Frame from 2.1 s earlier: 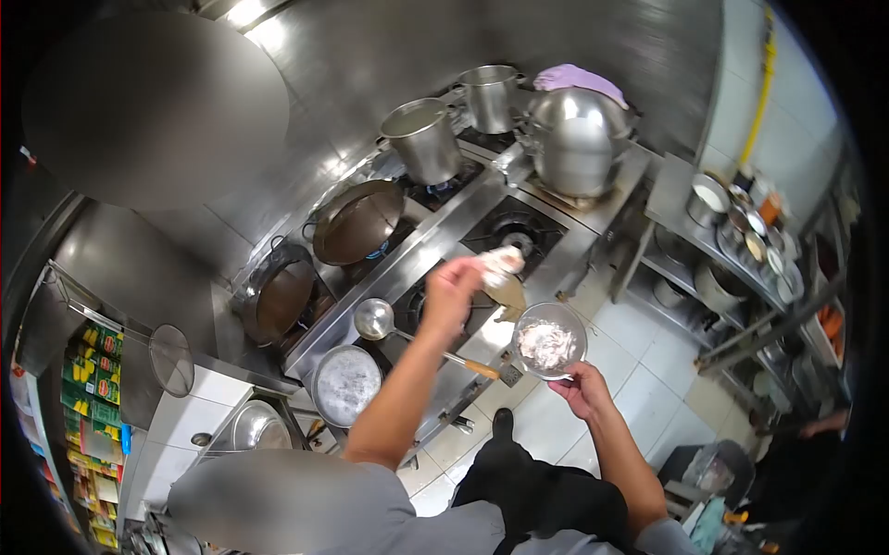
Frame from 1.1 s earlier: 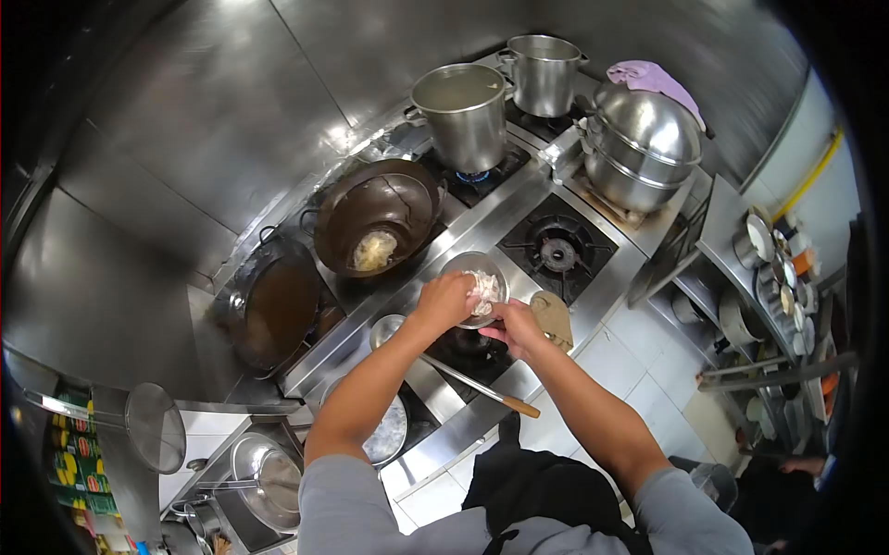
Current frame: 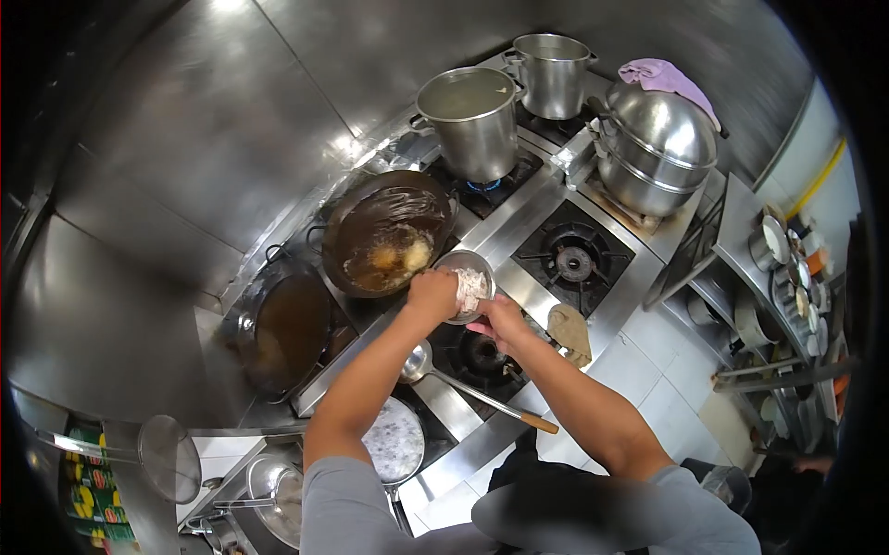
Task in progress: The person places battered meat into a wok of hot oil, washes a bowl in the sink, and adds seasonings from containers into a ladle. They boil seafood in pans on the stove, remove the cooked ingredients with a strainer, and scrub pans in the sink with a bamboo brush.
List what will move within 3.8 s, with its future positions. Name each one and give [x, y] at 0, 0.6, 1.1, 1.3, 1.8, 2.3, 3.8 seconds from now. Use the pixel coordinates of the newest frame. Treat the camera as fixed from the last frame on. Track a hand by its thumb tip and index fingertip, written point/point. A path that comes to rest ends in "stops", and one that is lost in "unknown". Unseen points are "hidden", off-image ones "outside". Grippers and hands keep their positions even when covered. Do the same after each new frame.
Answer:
small steel bowl: [463, 286] [447, 274] [475, 271] [475, 276] [437, 277] [452, 289] [554, 356]
battered meat piece: [465, 287] [431, 263] [406, 234] hidden hidden hidden hidden
battered meat piece: hidden hidden hidden hidden [403, 247] [356, 262] hidden
left hand: [459, 295]/[450, 278] [424, 267]/[420, 263] [403, 226]/[396, 223] [471, 262]/[465, 257] [395, 239]/[387, 236] [349, 254]/[346, 250] [364, 224]/[357, 219]
right hand: [476, 303]/[471, 294] [458, 287]/[455, 283] [490, 287]/[485, 281] [489, 291]/[485, 285] [451, 292]/[448, 287] [464, 305]/[459, 300] [568, 378]/[563, 370]

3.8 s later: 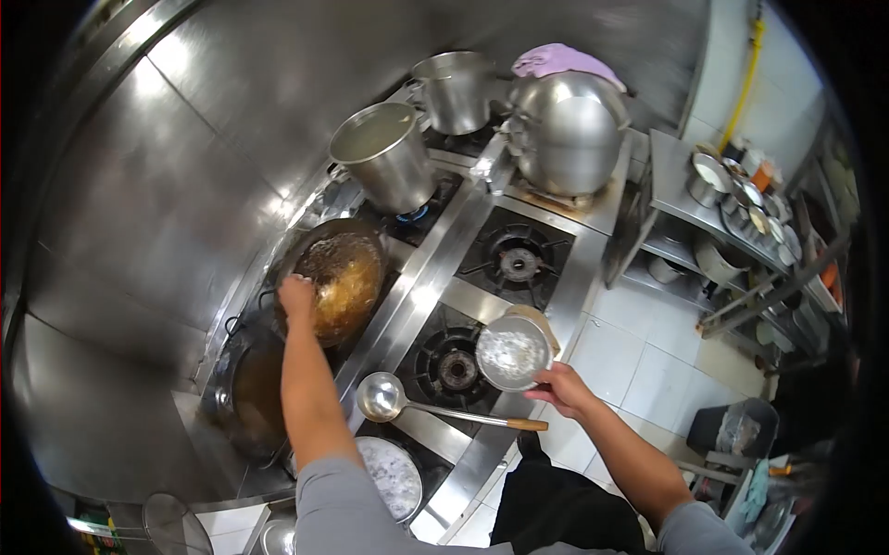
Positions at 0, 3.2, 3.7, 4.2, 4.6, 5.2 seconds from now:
small steel bowl: [513, 352] hidden hidden outside outside hidden

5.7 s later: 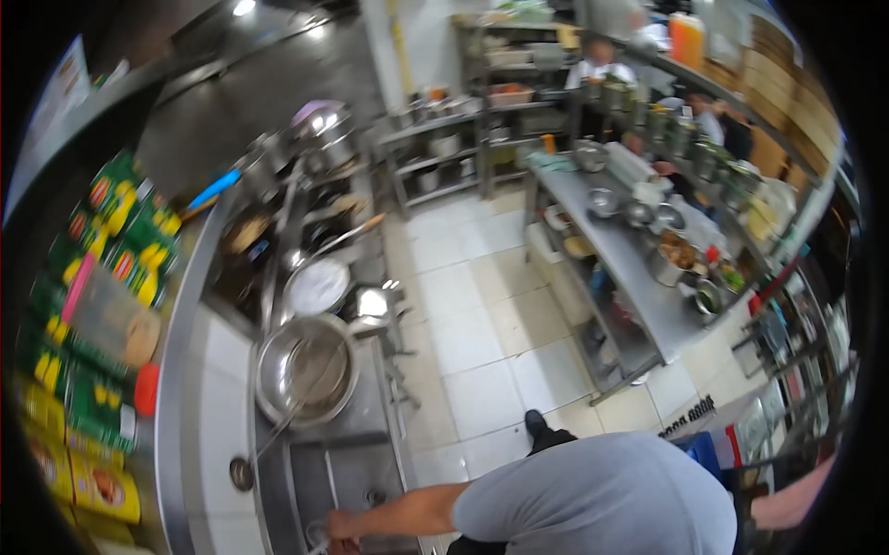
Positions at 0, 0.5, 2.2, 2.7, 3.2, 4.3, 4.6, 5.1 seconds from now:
small steel bowl: hidden hidden hidden [436, 362] hidden [606, 201] stops
steel ladle with wooden handle: [331, 244] [331, 244] [331, 244] [331, 244] [331, 244] [333, 251] [326, 238] [333, 296]
left hand: [326, 517]/[333, 514] [355, 534]/[350, 526] [342, 525]/[342, 522] [365, 441]/[366, 438] unknown
right hand: [333, 535]/[337, 532] [334, 518]/[327, 513] [313, 505]/[290, 497] [454, 364]/[448, 361] unknown

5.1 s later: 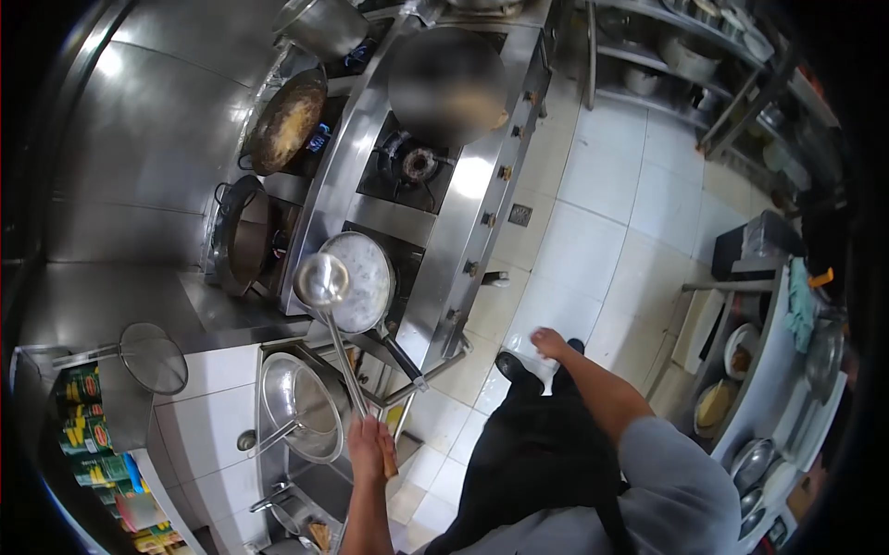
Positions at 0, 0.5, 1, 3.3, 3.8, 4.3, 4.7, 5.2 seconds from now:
steel ladle with wooden handle: [343, 361] [358, 381] [366, 364] hidden hidden hidden [344, 367] [375, 346]
left hand: [369, 412]/[376, 411] [384, 433]/[385, 424] [378, 405]/[389, 394] unknown
right hand: [531, 336]/[533, 338] [452, 309]/[458, 309] [452, 307]/[452, 312] unknown

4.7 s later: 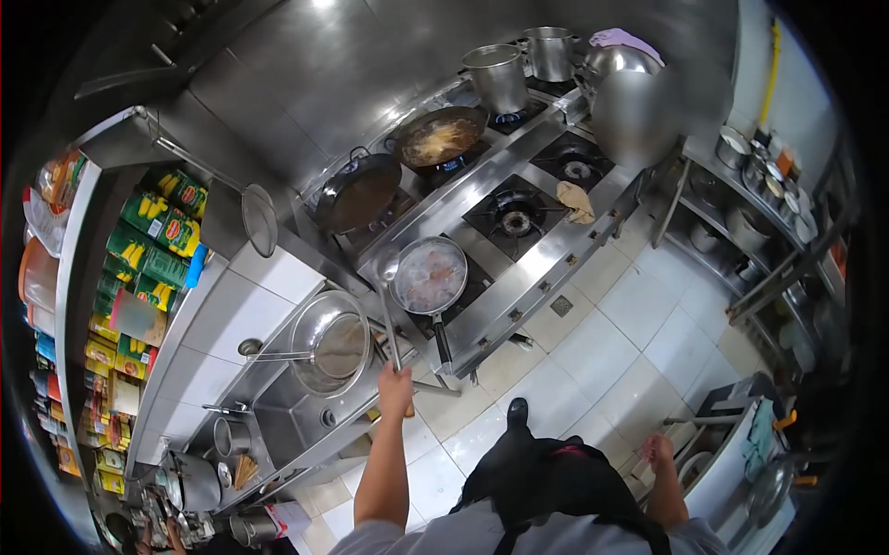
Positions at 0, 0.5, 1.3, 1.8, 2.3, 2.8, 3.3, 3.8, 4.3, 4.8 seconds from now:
steel ladle with wooden handle: [390, 330] [423, 328] [405, 319] [466, 248] [472, 255] [477, 262] [483, 269] stops
left hand: [406, 366]/[401, 366] [431, 349]/[430, 353] [413, 368]/[399, 353] [499, 265]/[495, 278] [542, 273]/[541, 282] [570, 284]/[568, 272] [554, 365]/[551, 363] [521, 340]/[523, 346] [527, 354]/[520, 356] [603, 371]/[598, 370]
right hand: [654, 432]/[651, 435] [645, 467]/[641, 470] [636, 441]/[631, 443] [636, 468]/[632, 469] [605, 517]/[598, 518] [761, 432]/[773, 427] [729, 471]/[734, 482] [733, 520]/[741, 520] [735, 493]/[742, 502] [702, 414]/[705, 415]

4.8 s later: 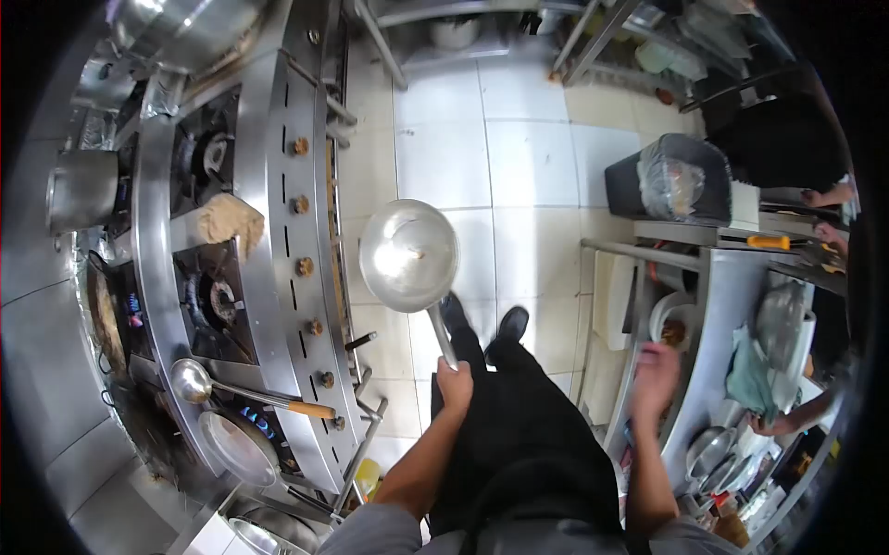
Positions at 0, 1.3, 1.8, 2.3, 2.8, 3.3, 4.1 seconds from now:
steel ladle with wooden handle: [250, 394] hidden hidden outside outside outside outside
empty silver frying pan: [408, 255] hidden hidden outside outside outside outside

